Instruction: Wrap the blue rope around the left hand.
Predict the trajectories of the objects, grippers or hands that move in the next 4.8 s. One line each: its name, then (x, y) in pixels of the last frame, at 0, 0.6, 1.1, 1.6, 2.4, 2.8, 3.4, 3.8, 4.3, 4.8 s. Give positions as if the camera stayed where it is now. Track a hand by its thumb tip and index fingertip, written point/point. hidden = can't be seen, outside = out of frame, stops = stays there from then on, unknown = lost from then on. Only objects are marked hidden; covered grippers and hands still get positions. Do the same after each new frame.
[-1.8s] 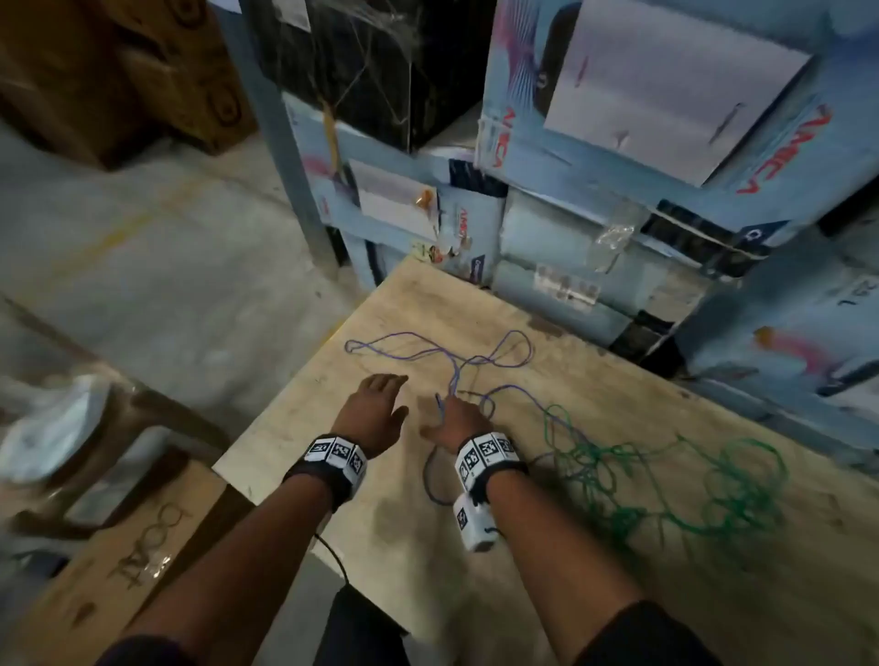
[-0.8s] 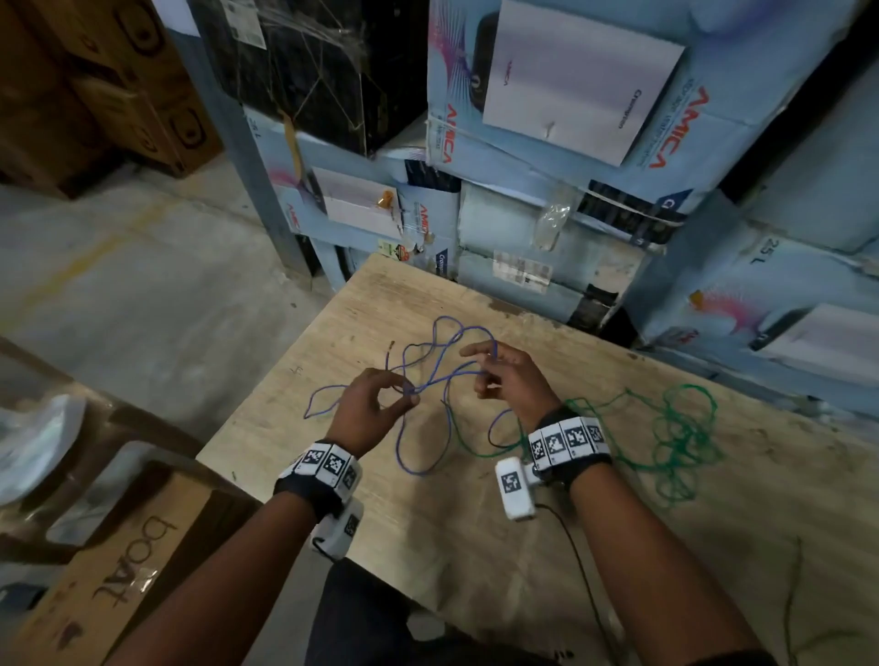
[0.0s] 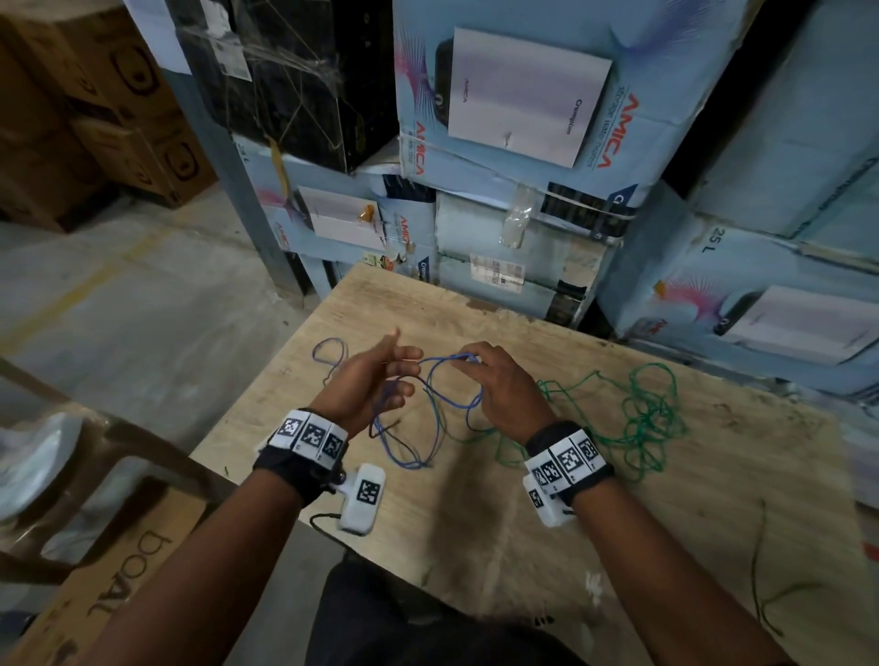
blue rope: (423, 395) (445, 426) (448, 453) (462, 401) (470, 460) (461, 426) (394, 344) (327, 335) (288, 340) (322, 361)
left hand: (400, 332)/(422, 355) (468, 345)/(464, 370) (499, 344)/(485, 379) (440, 315)/(461, 320) (506, 364)/(542, 406) (401, 290)/(414, 304) (386, 276)/(388, 299) (320, 302)/(290, 328) (261, 255)/(249, 259) (315, 313)/(328, 313)
right hand: (491, 385)/(452, 363) (469, 367)/(456, 346) (470, 356)/(457, 355) (481, 388)/(487, 401) (465, 376)/(477, 398) (449, 388)/(448, 410) (387, 319)/(386, 325) (322, 287)/(335, 281) (280, 346)/(280, 341) (299, 373)/(300, 357)

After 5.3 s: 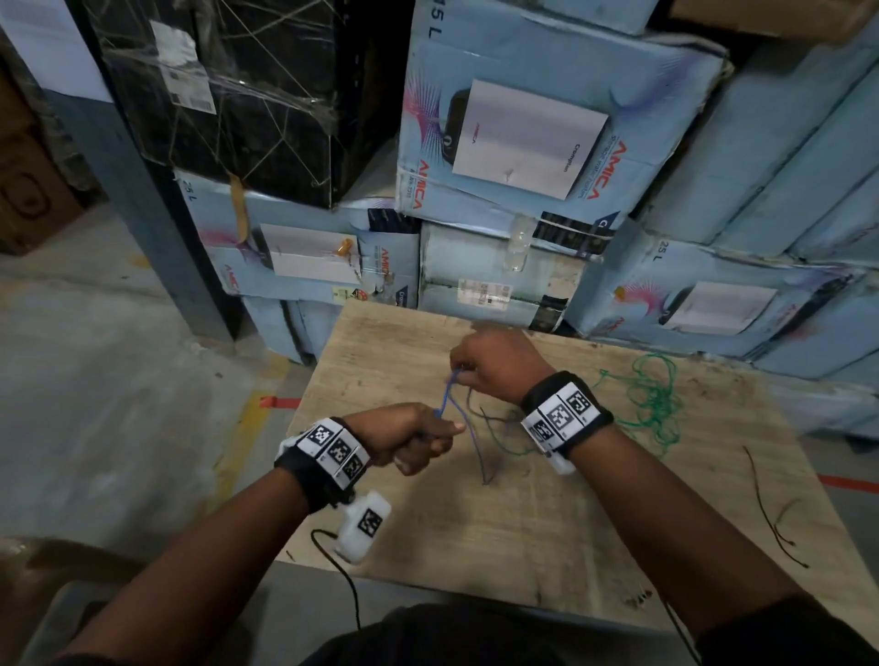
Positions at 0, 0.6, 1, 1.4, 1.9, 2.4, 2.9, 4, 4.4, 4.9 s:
blue rope: (453, 405) (469, 380) (469, 372) (484, 406) (491, 395) (488, 416) (506, 417) (478, 348) (483, 339) (482, 355)
left hand: (464, 421)/(432, 439) (404, 359)/(395, 387) (453, 403)/(419, 433) (474, 306)/(441, 342) (464, 288)/(456, 312) (442, 270)/(459, 267) (447, 278)/(462, 284) (470, 297)/(497, 314) (482, 297)/(511, 313) (488, 294)/(494, 346)
right hand: (446, 376)/(454, 367) (471, 347)/(472, 361) (497, 289)/(497, 315) (453, 354)/(446, 347) (475, 326)/(469, 334) (462, 337)/(464, 360) (478, 330)/(484, 333) (491, 335)/(488, 320) (491, 347)/(493, 337) (501, 346)/(498, 353)

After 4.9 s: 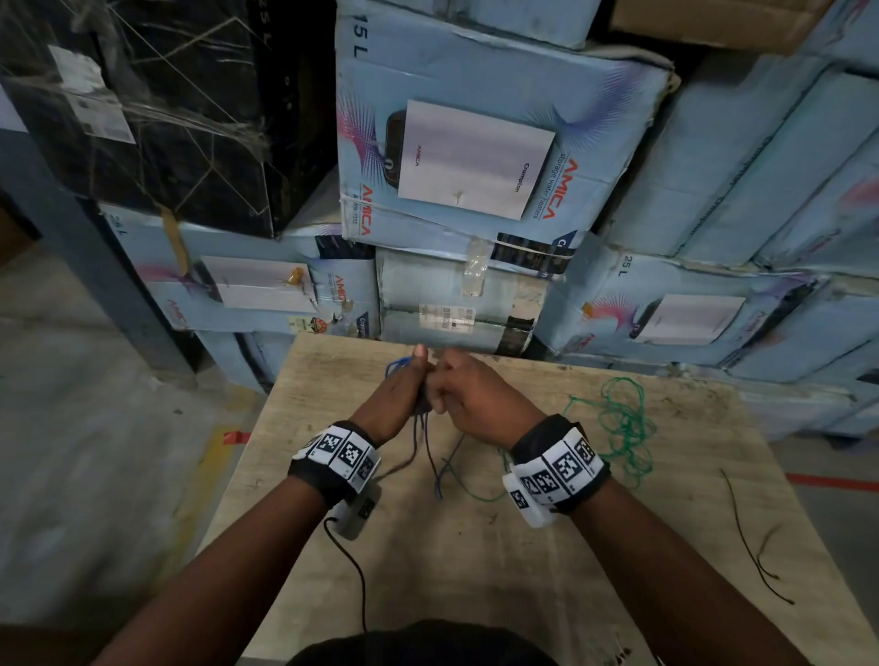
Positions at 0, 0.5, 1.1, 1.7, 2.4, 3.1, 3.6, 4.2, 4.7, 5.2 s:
blue rope: (419, 412) (409, 386) (452, 422) (420, 417) (451, 420) (456, 422) (424, 404) (444, 408) (443, 456) (439, 420)
left hand: (421, 343)/(433, 399) (388, 318)/(423, 339) (421, 381)/(410, 402) (413, 371)/(447, 394) (427, 382)/(426, 402) (448, 404)/(408, 427) (393, 320)/(402, 326) (417, 377)/(417, 405) (403, 405)/(390, 440) (390, 383)/(404, 403)
right hand: (442, 398)/(437, 409) (401, 423)/(405, 421) (467, 373)/(454, 379) (446, 393)/(424, 385) (456, 377)/(447, 391) (448, 364)/(449, 366) (425, 418)/(413, 416) (462, 380)/(458, 396) (522, 400)/(508, 394) (431, 431)/(424, 414)

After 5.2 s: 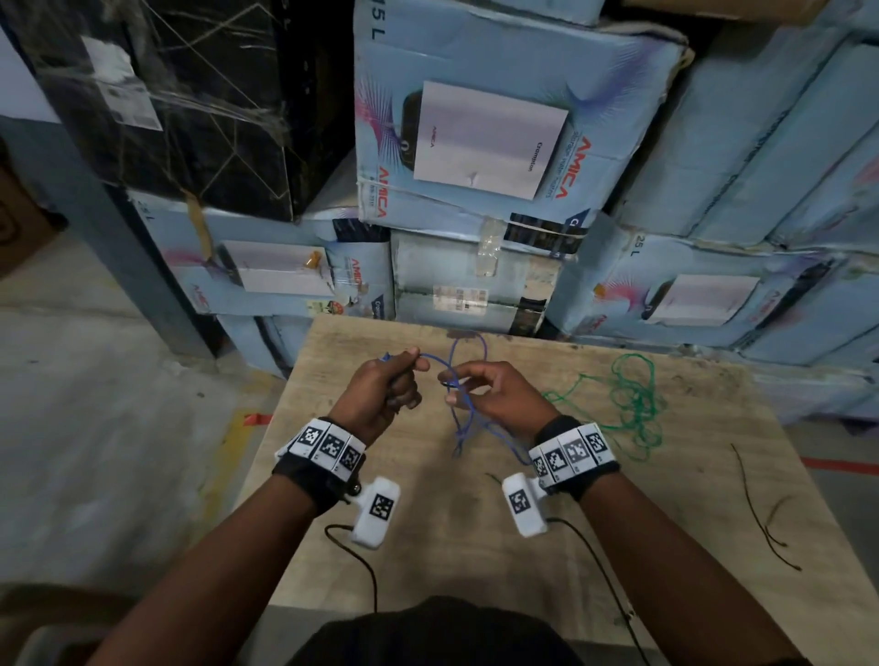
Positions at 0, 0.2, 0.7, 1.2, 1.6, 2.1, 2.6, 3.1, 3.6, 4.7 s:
blue rope: (457, 384) (458, 353) (444, 370) (439, 348) (430, 381) (380, 422) (369, 389) (406, 379) (408, 383) (415, 399)
left hand: (411, 349)/(424, 368) (397, 347)/(414, 363) (411, 372)/(422, 392) (297, 371)/(302, 377) (316, 374)/(315, 377) (377, 351)/(371, 372) (335, 314)/(338, 314) (402, 355)/(394, 401) (386, 371)/(389, 395) (399, 373)/(405, 394)
right hand: (450, 396)/(442, 381) (469, 365)/(456, 377) (452, 365)/(445, 375) (523, 334)/(523, 347) (520, 338)/(512, 347) (405, 362)/(389, 363) (373, 400)/(367, 416) (403, 385)/(405, 385) (405, 408)/(402, 389) (427, 386)/(422, 405)

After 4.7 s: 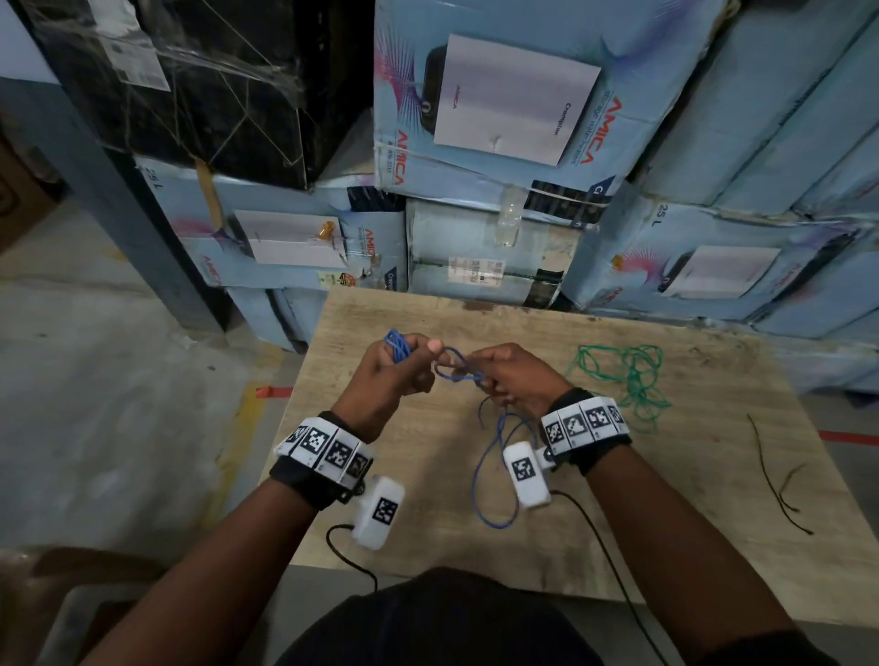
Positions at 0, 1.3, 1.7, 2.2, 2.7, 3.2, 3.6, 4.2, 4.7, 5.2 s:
blue rope: (450, 368) (435, 315) (436, 336) (443, 365) (447, 350) (463, 367) (446, 368) (461, 342) (477, 321) (491, 358)
left hand: (437, 341)/(443, 362) (423, 308)/(429, 332) (417, 322)/(422, 343) (424, 352)/(422, 375) (420, 337)/(421, 364) (465, 325)/(457, 358) (421, 296)/(425, 314) (408, 281)/(416, 287) (467, 307)/(452, 346) (495, 372)/(473, 392)
right hand: (460, 356)/(453, 375) (459, 329)/(462, 290) (456, 356)/(461, 347) (478, 381)/(478, 395) (467, 353)/(461, 353) (466, 346)/(459, 347) (446, 381)/(447, 401) (445, 378)/(467, 384) (476, 354)/(468, 357) (486, 354)/(483, 354)

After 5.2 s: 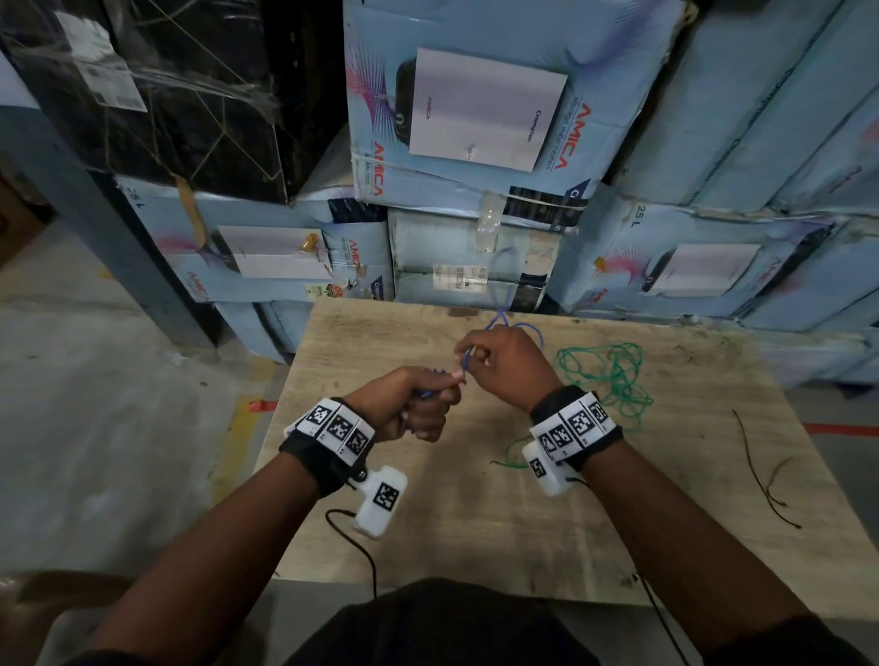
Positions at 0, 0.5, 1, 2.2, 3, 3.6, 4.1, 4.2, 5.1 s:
blue rope: (464, 364) (445, 386) (455, 415) (550, 355) (557, 368) (551, 359) (550, 358) (547, 359) (598, 378)
tangled green rope: (607, 380) (607, 380) (607, 380) (662, 399) (680, 415) stops
left hand: (466, 378)/(444, 398) (443, 352)/(419, 369) (445, 363)/(422, 377) (572, 334)/(566, 386) (579, 360)/(577, 377) (553, 352)/(556, 365) (570, 362)/(555, 387) (572, 363)/(553, 388) (603, 328)/(608, 352)
right hand: (462, 360)/(459, 360) (453, 393)/(477, 411) (454, 366)/(454, 360) (583, 371)/(575, 363) (583, 350)/(570, 349) (589, 343)/(600, 348) (562, 308)/(577, 344) (554, 324)/(573, 350) (550, 340)/(541, 342)

